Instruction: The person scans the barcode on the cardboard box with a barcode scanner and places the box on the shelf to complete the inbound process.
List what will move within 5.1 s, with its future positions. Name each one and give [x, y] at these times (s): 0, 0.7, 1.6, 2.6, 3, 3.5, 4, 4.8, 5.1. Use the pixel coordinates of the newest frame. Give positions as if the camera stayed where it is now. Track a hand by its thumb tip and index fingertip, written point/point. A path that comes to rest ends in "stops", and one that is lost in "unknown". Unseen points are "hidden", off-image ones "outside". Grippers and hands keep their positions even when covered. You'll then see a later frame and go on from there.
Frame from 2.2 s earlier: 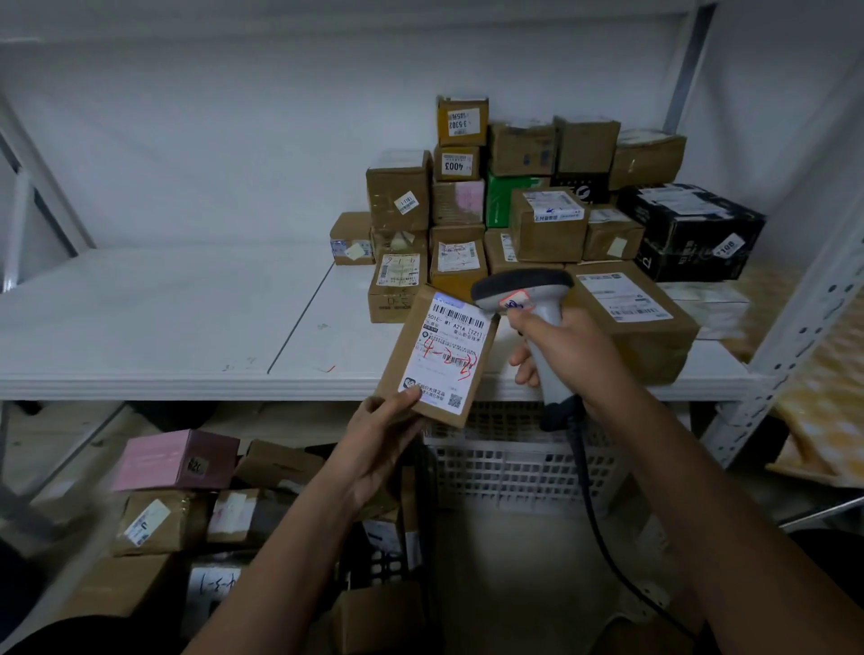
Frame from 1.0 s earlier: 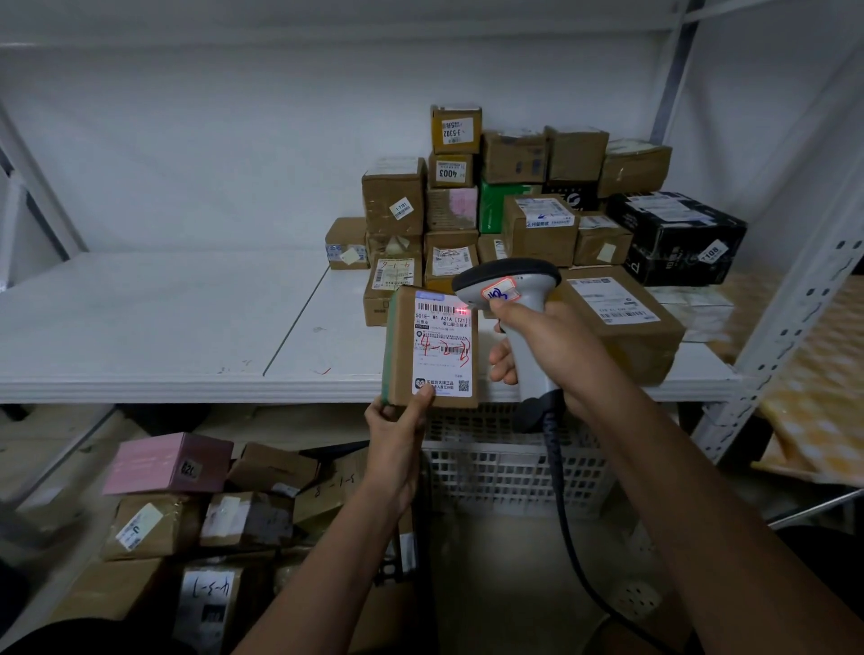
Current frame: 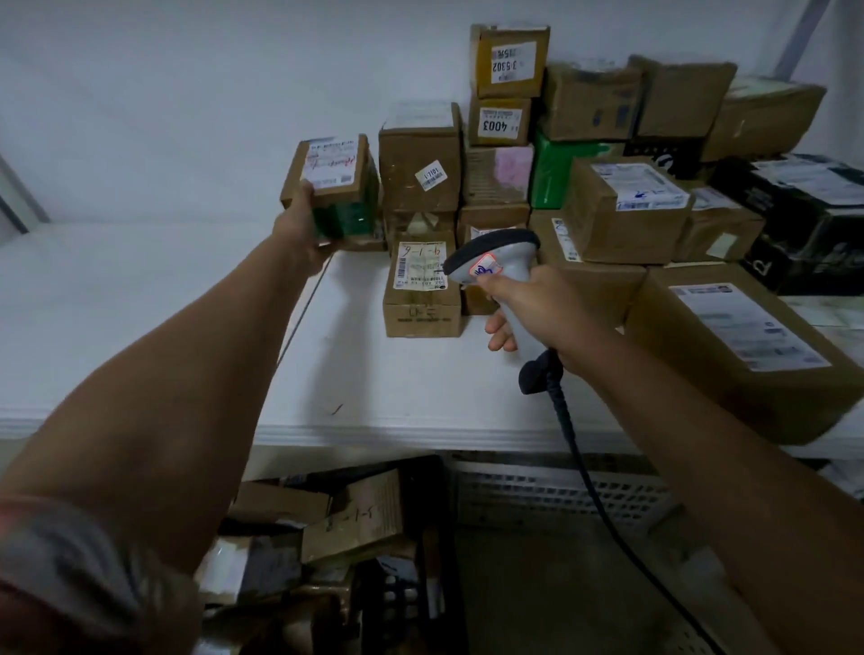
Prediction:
gray and black barcode scanner: [510, 284] [503, 294] [442, 551] [481, 509] [588, 513] [715, 410] [724, 371] [714, 385] [734, 408]
cardboard box with green tape: [332, 184] [350, 168] [346, 175] stops
flat cardboard box with small white and blue label: [278, 504] [278, 504] [278, 504] [339, 540] [447, 580] [507, 444] [513, 409] [508, 413] [481, 299]
left hand: [318, 182]/[333, 202] [354, 188]/[354, 197] [260, 576]/[255, 541] [308, 520]/[296, 494] [352, 571]/[354, 568] [405, 466]/[402, 471] [423, 435]/[424, 430] [417, 438]/[418, 431] [424, 345]/[392, 308]
right hand: [476, 274]/[485, 313] [472, 286]/[478, 322] [402, 551]/[424, 585] [443, 499]/[453, 532] [541, 492]/[541, 517] [647, 375]/[643, 417] [658, 348]/[657, 398] [659, 362]/[652, 411] [683, 378]/[676, 433]

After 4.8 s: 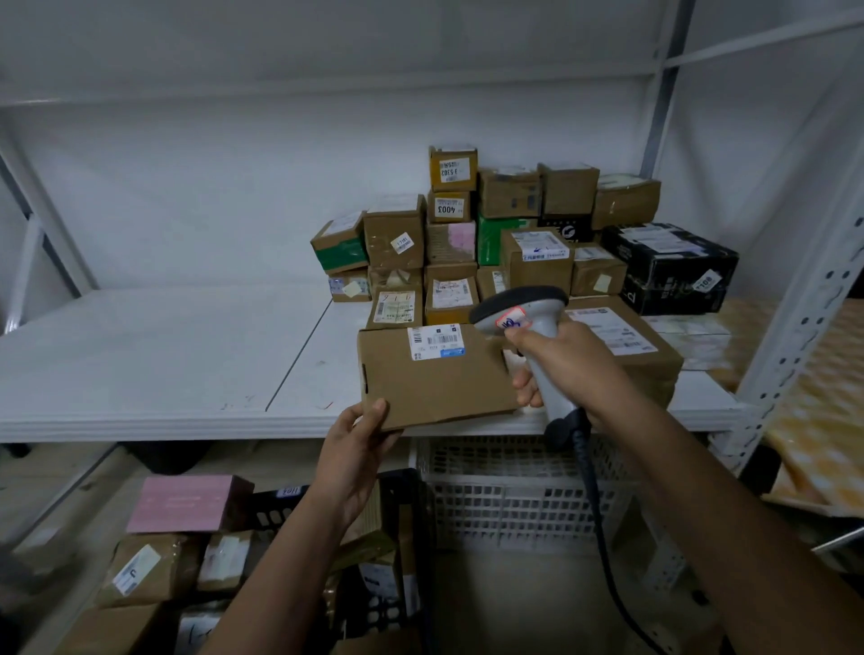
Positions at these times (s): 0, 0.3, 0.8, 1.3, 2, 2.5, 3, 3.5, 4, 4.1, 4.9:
gray and black barcode scanner: [539, 339] [568, 362] [561, 366] [549, 373] [687, 361] [778, 357] [765, 363] [591, 382] [361, 506] [336, 519] [333, 502]
flat cardboard box with small white and blue label: [436, 374] [408, 296] [454, 285] [450, 293] [548, 257] [704, 226] [677, 228] [669, 233] stops
left hand: [382, 402]/[385, 403] [384, 334]/[365, 312] [421, 310]/[438, 285] [423, 326]/[428, 294] [517, 311]/[535, 267] [689, 249]/[714, 215] [664, 264]/[683, 229] [501, 328]/[507, 303] [212, 537]/[211, 520] [186, 562]/[176, 550] [200, 533]/[205, 467]
right hand: [508, 328]/[511, 359] [538, 346]/[540, 382] [534, 354]/[537, 387] [524, 361]/[528, 389] [655, 341]/[652, 371] [747, 338]/[738, 371] [736, 344]/[724, 373] [562, 375]/[564, 405] [329, 505]/[346, 538] [302, 518]/[320, 550] [304, 503]/[317, 528]

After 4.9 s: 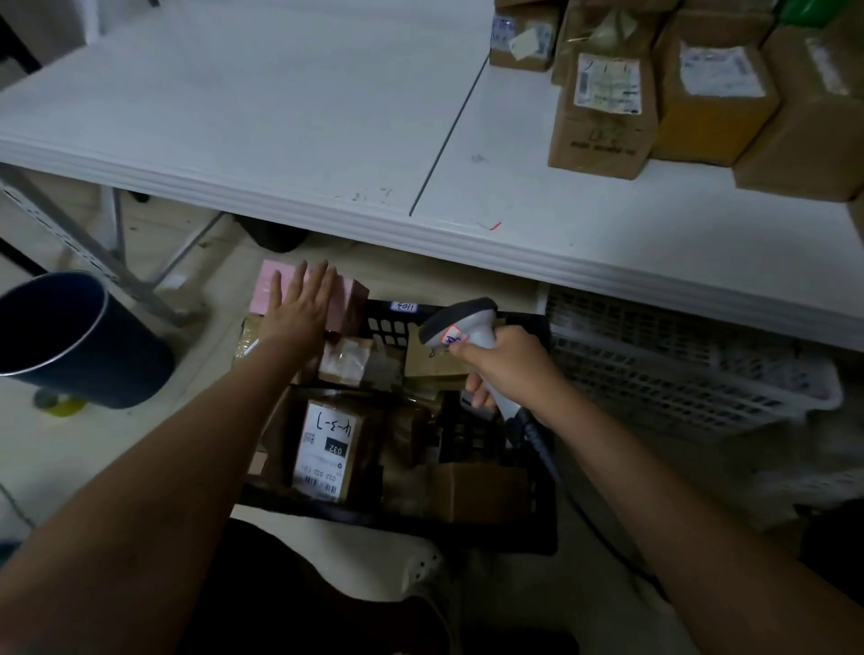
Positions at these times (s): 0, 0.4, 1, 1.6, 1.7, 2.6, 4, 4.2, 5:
gray and black barcode scanner: [483, 350] [496, 340] [639, 341] outside outside outside [742, 228] [722, 219] [595, 312]
pink box: [308, 296] [326, 296] [486, 352] [612, 292] [632, 271] [663, 239] [505, 96] [524, 77] [523, 74]
left hand: [321, 331]/[324, 264] [334, 334]/[332, 258] [440, 326]/[458, 335] [586, 245]/[578, 271] [611, 218]/[599, 253] [657, 178]/[632, 220] [486, 127]/[488, 74] [513, 101]/[512, 51] [382, 283]/[390, 248]
right hand: [451, 344]/[461, 372] [464, 333]/[472, 355] [597, 321]/[598, 353] outside outside outside [700, 220]/[698, 255] [683, 212]/[682, 246] [557, 306]/[562, 346]

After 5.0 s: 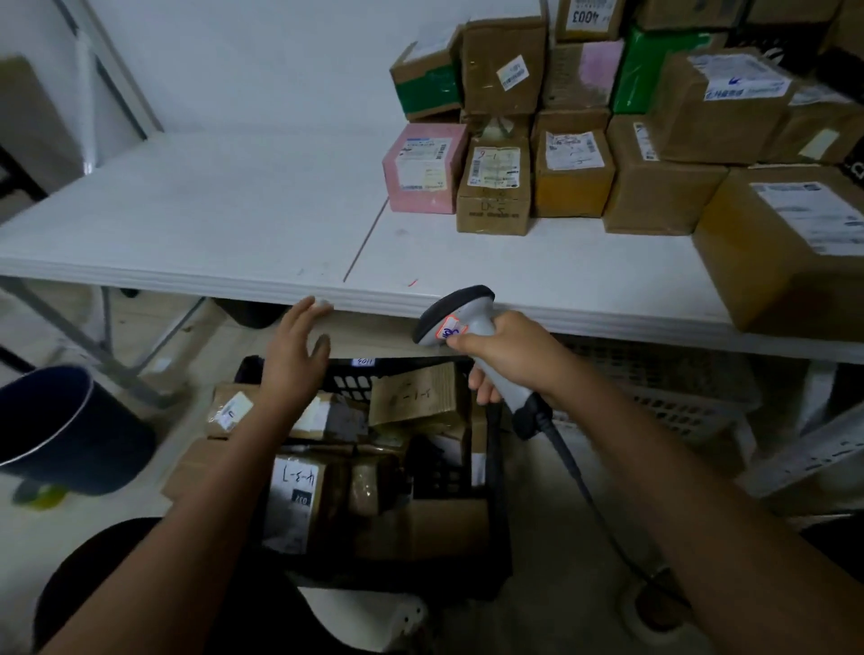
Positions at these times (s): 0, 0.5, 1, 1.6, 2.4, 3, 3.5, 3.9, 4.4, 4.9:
gray and black barcode scanner: [483, 340] [459, 386] [457, 389] [504, 345] [658, 315] [695, 287] [732, 276] [747, 277] [759, 278] [726, 269]
small cardboard box with white label marked 4-3-2: [328, 417] [331, 414] [336, 412] [386, 381] [567, 304] [569, 305] [575, 296] [572, 302] [548, 267] [574, 122]
left hand: [324, 339]/[328, 309] [338, 414]/[305, 379] [355, 423]/[341, 393] [345, 367]/[364, 388] [519, 312]/[549, 342] [556, 337]/[561, 340] [572, 332]/[547, 327] [573, 334]/[550, 331] [535, 294]/[547, 305] [573, 104]/[555, 125]
right hand: [450, 338]/[465, 371] [428, 382]/[443, 417] [428, 386]/[439, 402] [473, 335]/[479, 362] [622, 294]/[616, 328] [653, 268]/[648, 311] [674, 251]/[673, 308] [690, 248]/[687, 301] [712, 250]/[701, 286] [687, 248]/[682, 287]

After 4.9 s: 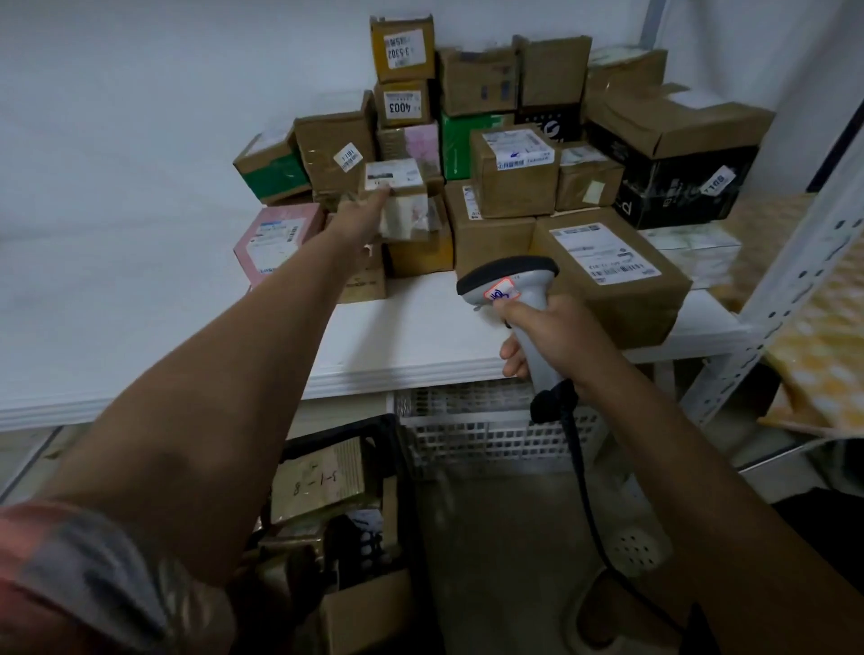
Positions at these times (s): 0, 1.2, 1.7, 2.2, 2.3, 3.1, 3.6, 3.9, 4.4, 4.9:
gray and black barcode scanner: [528, 313] [408, 432] [416, 450] [430, 443] [430, 441] [567, 367] [547, 334] [540, 337] [584, 324] [595, 323]
small cardboard box with white label marked 4-3-2: [398, 199] [414, 191] stops
tape-wrapped cardboard box marked 4-1-8: [320, 483] [320, 483] [313, 479] [319, 478] [317, 477] [395, 425] [445, 302] [448, 309] [452, 307] [463, 294]
left hand: [390, 186]/[385, 202] [294, 430]/[300, 415] [357, 495]/[329, 438] [362, 498]/[337, 436] [363, 501]/[336, 437] [360, 366]/[393, 378] [406, 270]/[414, 270] [457, 295]/[414, 281] [431, 306]/[414, 328] [428, 288]/[408, 303]
right hand: [495, 300]/[500, 334] [380, 430]/[389, 450] [390, 448]/[401, 473] [408, 441]/[412, 457] [408, 439]/[413, 456] [528, 350]/[530, 386] [516, 318]/[514, 349] [510, 323]/[508, 349] [549, 307]/[546, 331] [558, 306]/[554, 331]

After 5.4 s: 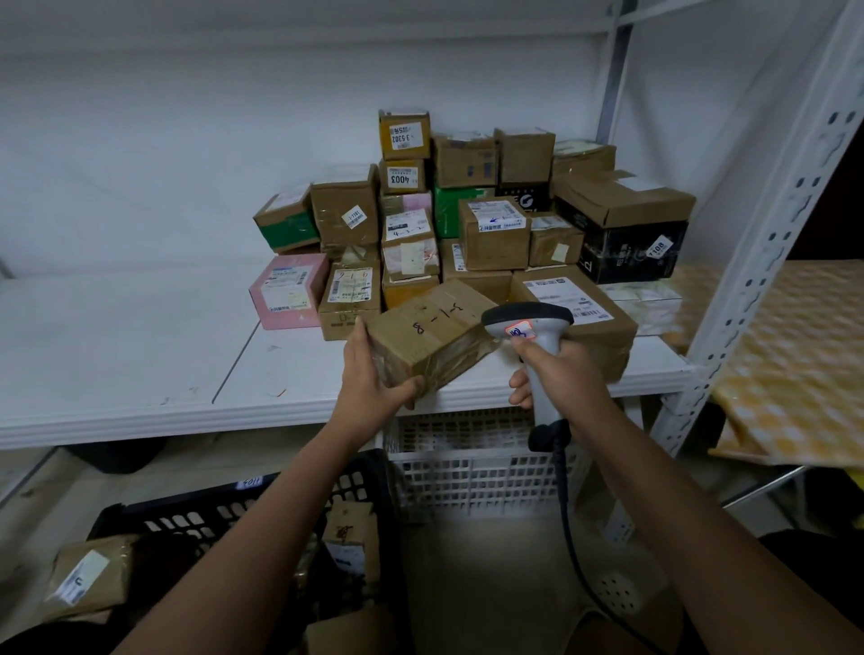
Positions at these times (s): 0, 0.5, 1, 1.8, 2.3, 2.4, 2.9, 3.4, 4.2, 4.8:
gray and black barcode scanner: [541, 352] [538, 358] [542, 367] [542, 310] [554, 299] [552, 303] [556, 309] [555, 303] [511, 312] [494, 331]
tape-wrapped cardboard box marked 4-1-8: [432, 336] [441, 339] [448, 347] [456, 351] [466, 353] [468, 353] [469, 358] [468, 358] [313, 261] [351, 260]
left hand: [423, 381]/[360, 318] [428, 344]/[387, 336] [442, 392]/[404, 343] [433, 394]/[397, 322] [448, 378]/[403, 304] [445, 386]/[405, 305] [447, 401]/[408, 317] [444, 403]/[407, 316] [308, 274]/[261, 264] [356, 270]/[329, 242]
right hand: [513, 339]/[512, 363] [511, 345]/[510, 368] [513, 355]/[514, 378] [507, 308]/[520, 337] [519, 297]/[529, 323] [518, 304]/[530, 330] [519, 314]/[550, 344] [515, 311]/[535, 336] [478, 304]/[486, 333] [462, 323]/[479, 365]

